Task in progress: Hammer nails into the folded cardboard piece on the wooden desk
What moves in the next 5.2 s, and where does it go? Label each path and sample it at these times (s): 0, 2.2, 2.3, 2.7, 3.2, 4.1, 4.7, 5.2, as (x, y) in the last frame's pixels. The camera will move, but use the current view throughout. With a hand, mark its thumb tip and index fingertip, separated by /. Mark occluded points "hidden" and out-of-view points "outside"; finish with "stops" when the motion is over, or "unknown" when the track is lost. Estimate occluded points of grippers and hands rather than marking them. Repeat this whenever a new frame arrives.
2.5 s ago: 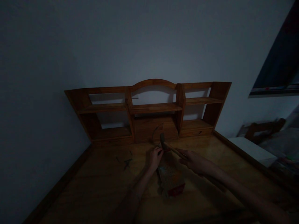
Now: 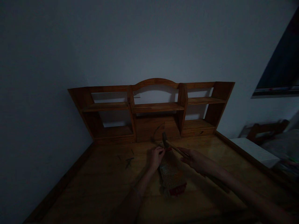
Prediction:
wooden-handled hammer: (179, 152) (209, 167) (210, 167) (209, 164) (207, 163) (207, 163) (199, 158) (182, 155)
small metal nail: hidden hidden hidden (162, 147) (164, 150) stops
right hand: (183, 160)/(175, 151) (218, 179)/(212, 172) (218, 177)/(212, 171) (219, 178)/(211, 171) (217, 179)/(211, 172) (214, 172)/(210, 169) (204, 166)/(201, 158) (186, 163)/(176, 149)

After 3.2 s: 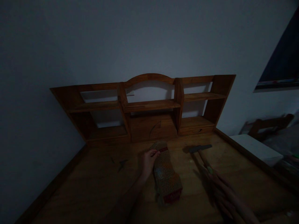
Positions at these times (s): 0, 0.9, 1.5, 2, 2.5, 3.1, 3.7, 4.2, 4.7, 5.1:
wooden-handled hammer: (205, 166) (204, 165) (196, 161) (176, 160) (172, 159) stops
right hand: (215, 184)/(209, 174) (212, 177)/(209, 172) (201, 171)/(198, 160) (179, 169)/(169, 152) (176, 169)/(165, 155) stops

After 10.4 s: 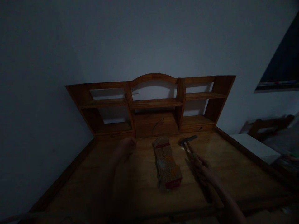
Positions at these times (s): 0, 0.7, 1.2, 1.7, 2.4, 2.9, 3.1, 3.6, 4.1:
wooden-handled hammer: (193, 156) (193, 155) (193, 155) (187, 155) (178, 157) stops
right hand: (194, 161)/(193, 156) (194, 160)/(193, 155) (194, 159)/(193, 155) (188, 161)/(185, 150) (179, 164)/(172, 148) stops

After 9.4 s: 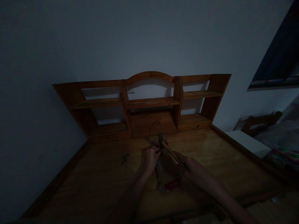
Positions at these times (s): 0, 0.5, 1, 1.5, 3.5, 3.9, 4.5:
wooden-handled hammer: (175, 156) (175, 156) (175, 156) (176, 155) (210, 167) (204, 166) (195, 164)
small metal nail: hidden hidden hidden hidden hidden (133, 141) (161, 151)
right hand: (179, 167)/(170, 149) (179, 167)/(170, 148) (179, 166)/(169, 148) (179, 165)/(171, 146) (218, 180)/(216, 171) unknown

